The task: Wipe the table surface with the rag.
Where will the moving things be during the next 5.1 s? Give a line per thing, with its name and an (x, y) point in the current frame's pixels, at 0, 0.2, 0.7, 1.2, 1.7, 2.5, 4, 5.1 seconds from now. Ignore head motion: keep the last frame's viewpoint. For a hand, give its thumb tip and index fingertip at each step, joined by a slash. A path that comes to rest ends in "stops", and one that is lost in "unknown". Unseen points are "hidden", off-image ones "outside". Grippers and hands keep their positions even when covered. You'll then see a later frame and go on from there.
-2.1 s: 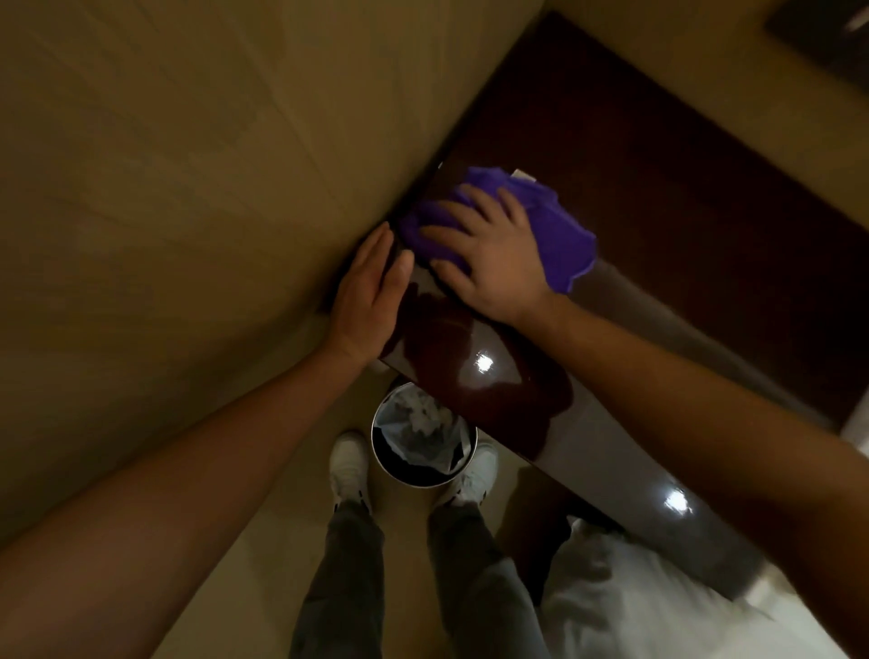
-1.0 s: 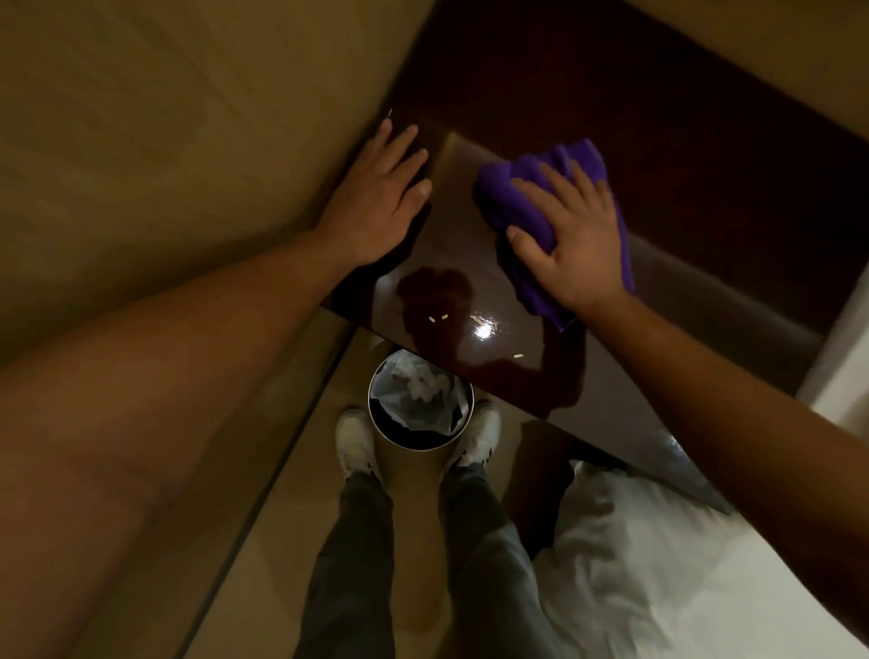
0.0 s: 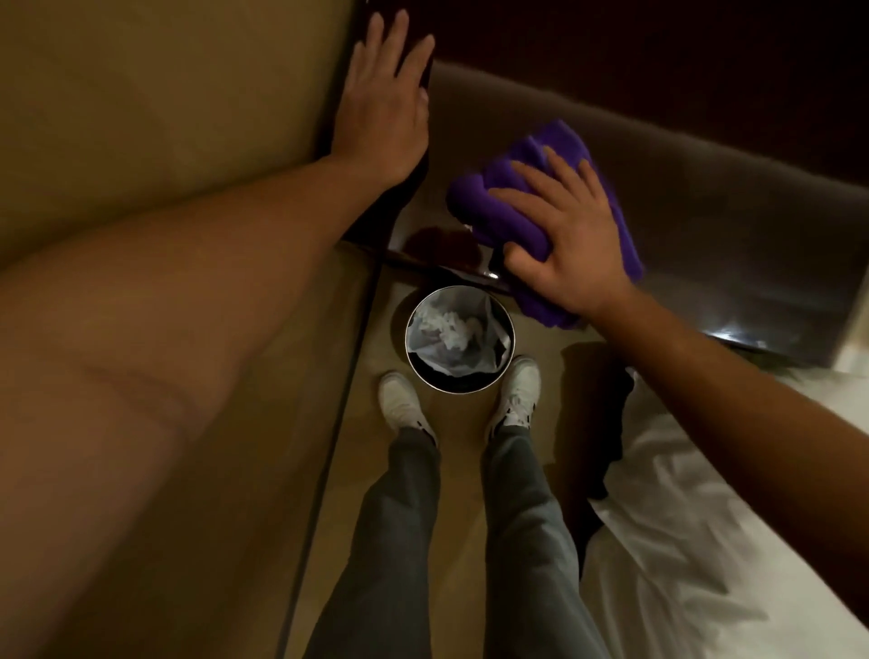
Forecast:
purple rag: (543, 221) (535, 225) (513, 287) (532, 293) outside (713, 295) outside outside
left hand: (417, 82)/(423, 30) (415, 78)/(423, 29) (424, 80)/(426, 30) (453, 84)/(433, 24) (607, 111)/(607, 52) (598, 133)/(596, 96) outside/(786, 200) outside
right hand: (506, 245)/(498, 188) (504, 256)/(485, 215) (479, 326)/(469, 305) (548, 293)/(537, 262) outside (663, 296)/(665, 249) outside outside

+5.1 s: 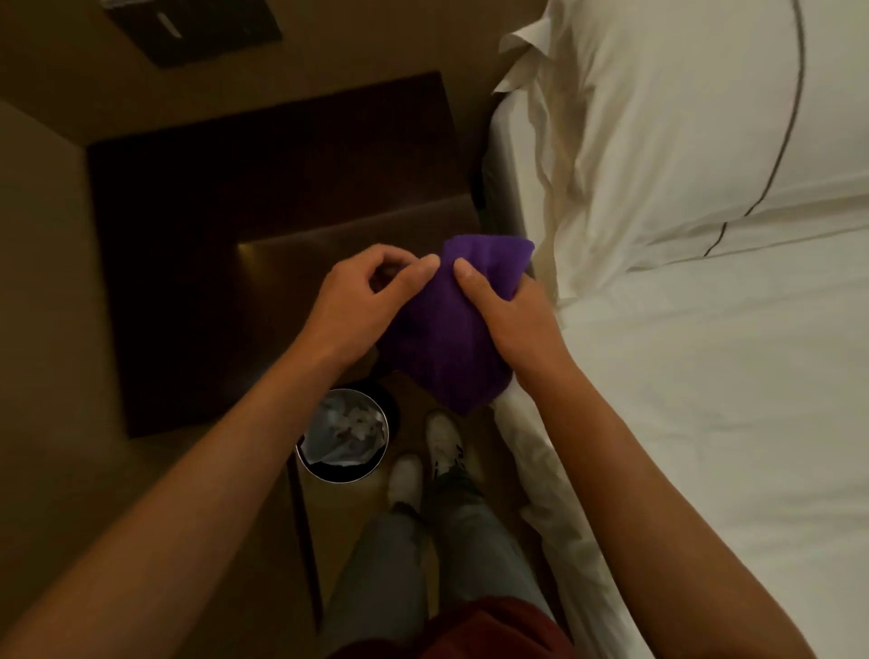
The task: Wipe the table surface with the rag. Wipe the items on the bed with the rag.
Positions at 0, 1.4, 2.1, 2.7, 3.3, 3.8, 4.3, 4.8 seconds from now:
purple rag: (455, 319) outside outside outside outside outside outside outside
left hand: (434, 264)/(426, 268) (793, 619)/(767, 585) outside outside outside outside outside outside
right hand: (460, 261)/(460, 268) outside/(780, 635) outside outside outside outside outside outside

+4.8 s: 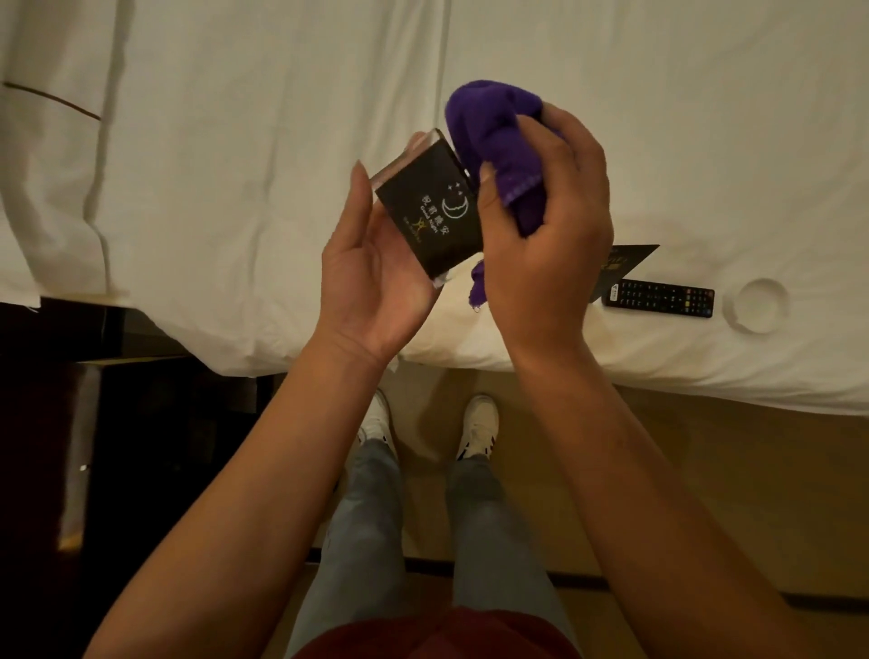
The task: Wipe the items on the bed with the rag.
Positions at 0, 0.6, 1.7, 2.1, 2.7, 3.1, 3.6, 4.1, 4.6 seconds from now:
purple rag: (500, 156) (467, 243) (447, 278) (464, 201) (488, 323) (523, 327) (586, 345) (637, 343) (792, 265)
small black acrylic sign block: (430, 207) (393, 192) (397, 224) (429, 270) (443, 281) (485, 235) (517, 292) (554, 264) (554, 264)
black WiFi QR code sign: (622, 265) (622, 265) (622, 265) (622, 265) (622, 265) (622, 265) (622, 265) (592, 272) (663, 264)
left hand: (370, 178)/(432, 176) (326, 137)/(410, 158) (356, 176)/(401, 176) (402, 176)/(419, 215) (406, 212)/(434, 241) (453, 216)/(446, 208) (493, 287)/(498, 271) (541, 296)/(538, 244) (657, 211)/(653, 231)
right hand: (489, 172)/(518, 131) (450, 233)/(462, 207) (444, 300)/(448, 256) (458, 217)/(472, 164) (468, 323)/(490, 291) (514, 314)/(523, 299) (587, 325)/(594, 316) (643, 323)/(648, 314) (798, 258)/(818, 237)

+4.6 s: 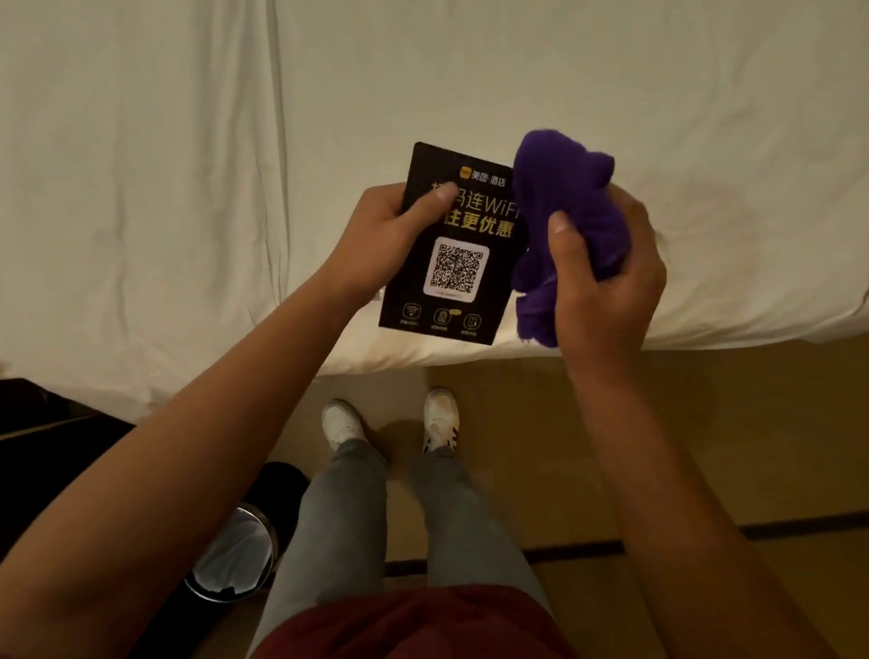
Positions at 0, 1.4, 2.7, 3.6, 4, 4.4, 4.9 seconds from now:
purple rag: (563, 224) (425, 211) (512, 233) (475, 208) (539, 270) (541, 215) (479, 290)
black WiFi QR code sign: (458, 245) (414, 144) (462, 198) (452, 148) (454, 169) (406, 155) (381, 118)
left hand: (445, 191)/(457, 210) (355, 146)/(458, 170) (474, 148)/(489, 184) (397, 122)/(495, 153) (395, 120)/(480, 144) (354, 113)/(435, 125) (333, 67)/(385, 82)
right hand: (562, 216)/(581, 191) (392, 236)/(405, 192) (498, 178)/(512, 167) (454, 202)/(448, 174) (498, 255)/(487, 251) (561, 160)/(553, 155) (493, 241)/(481, 259)

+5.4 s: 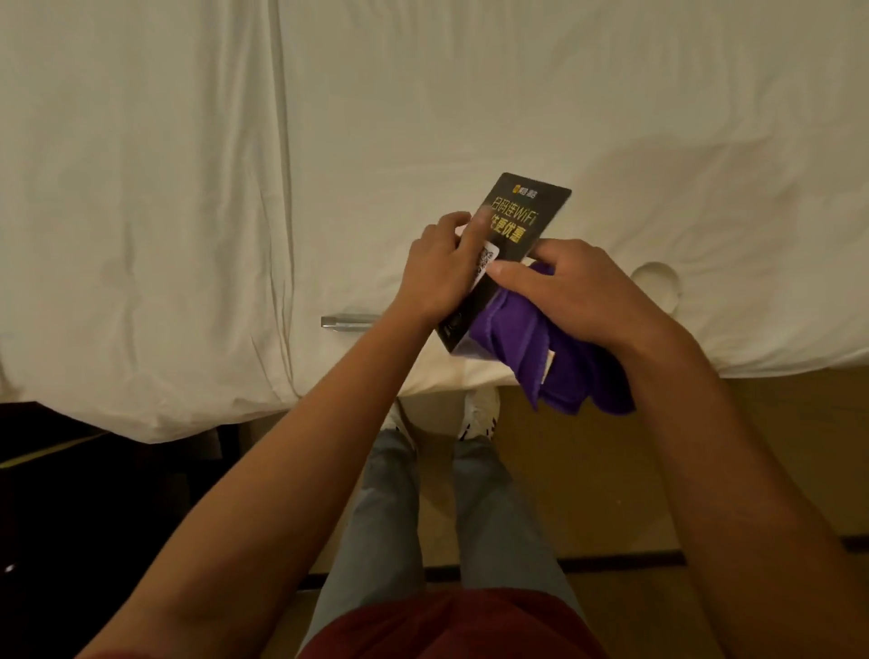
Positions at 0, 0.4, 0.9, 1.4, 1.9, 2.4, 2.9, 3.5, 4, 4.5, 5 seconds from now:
purple rag: (543, 351) (556, 356) (524, 354) (512, 363) (555, 368) (658, 338) (742, 313) (756, 253) (631, 266) (692, 282) (601, 287)
black WiFi QR code sign: (500, 251) (466, 275) (448, 289) (440, 306) (430, 303) stops
black remote control: (567, 299) (567, 299) (567, 299) (567, 299) (567, 299) (567, 299) (578, 297) (623, 264) (620, 148) (574, 221) (590, 197)
left hand: (485, 207)/(478, 230) (418, 274)/(421, 264) (409, 297)/(410, 285) (395, 315)/(406, 307) (382, 311)/(388, 281) (508, 265)/(522, 248) (563, 318)/(561, 277) (623, 281)/(595, 256) (593, 180)/(588, 192) (547, 225)/(574, 223) (558, 214)/(598, 229)
right hand: (491, 258)/(487, 260) (497, 302)/(502, 289) (486, 288)/(485, 299) (482, 298)/(477, 302) (519, 302)/(528, 291) (672, 275)/(681, 267) (745, 264)/(750, 251) (777, 208)/(779, 189) (635, 224)/(625, 176) (681, 236)/(675, 226) (597, 247)/(592, 211)

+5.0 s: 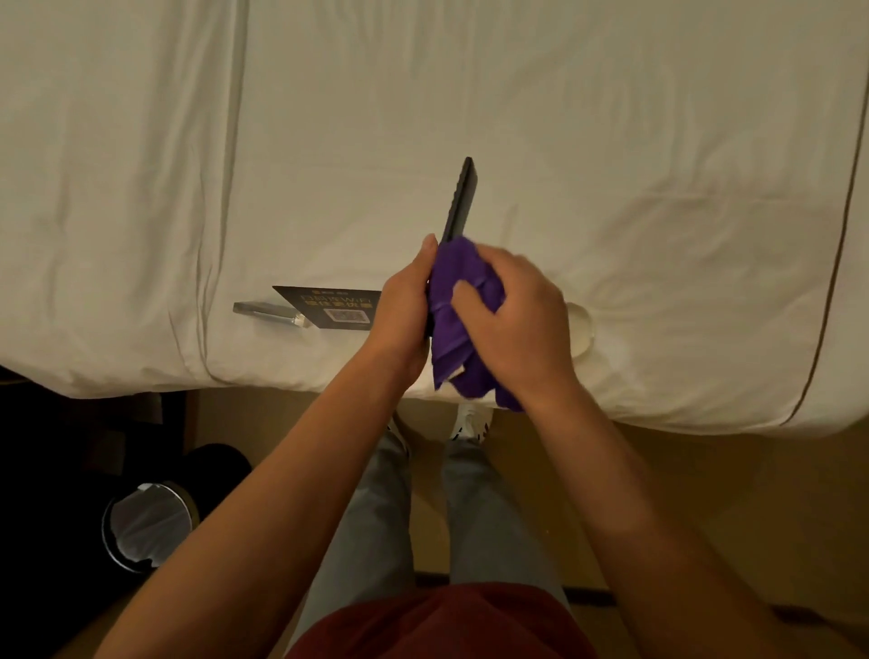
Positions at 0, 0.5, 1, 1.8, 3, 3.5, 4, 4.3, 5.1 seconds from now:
purple rag: (464, 319) (556, 321) (494, 272) (552, 419) (562, 406) (567, 406) (576, 404) (601, 391) (675, 339)
black remote control: (452, 231) (429, 261) (462, 254) (453, 282) (461, 329) (461, 332) (461, 331) (451, 329) (451, 329)
left hand: (437, 242)/(476, 263) (455, 250)/(459, 253) (450, 208)/(505, 239) (445, 252)/(477, 266) (468, 328)/(475, 333) (467, 337)/(480, 355) (465, 337)/(489, 353) (525, 321)/(516, 319) (649, 314)/(648, 281)
right hand: (459, 280)/(469, 245) (554, 274)/(558, 247) (490, 235)/(505, 191) (547, 372)/(545, 359) (558, 358)/(557, 350) (565, 359)/(564, 352) (574, 358)/(572, 351) (609, 352)/(608, 346) (697, 308)/(702, 281)

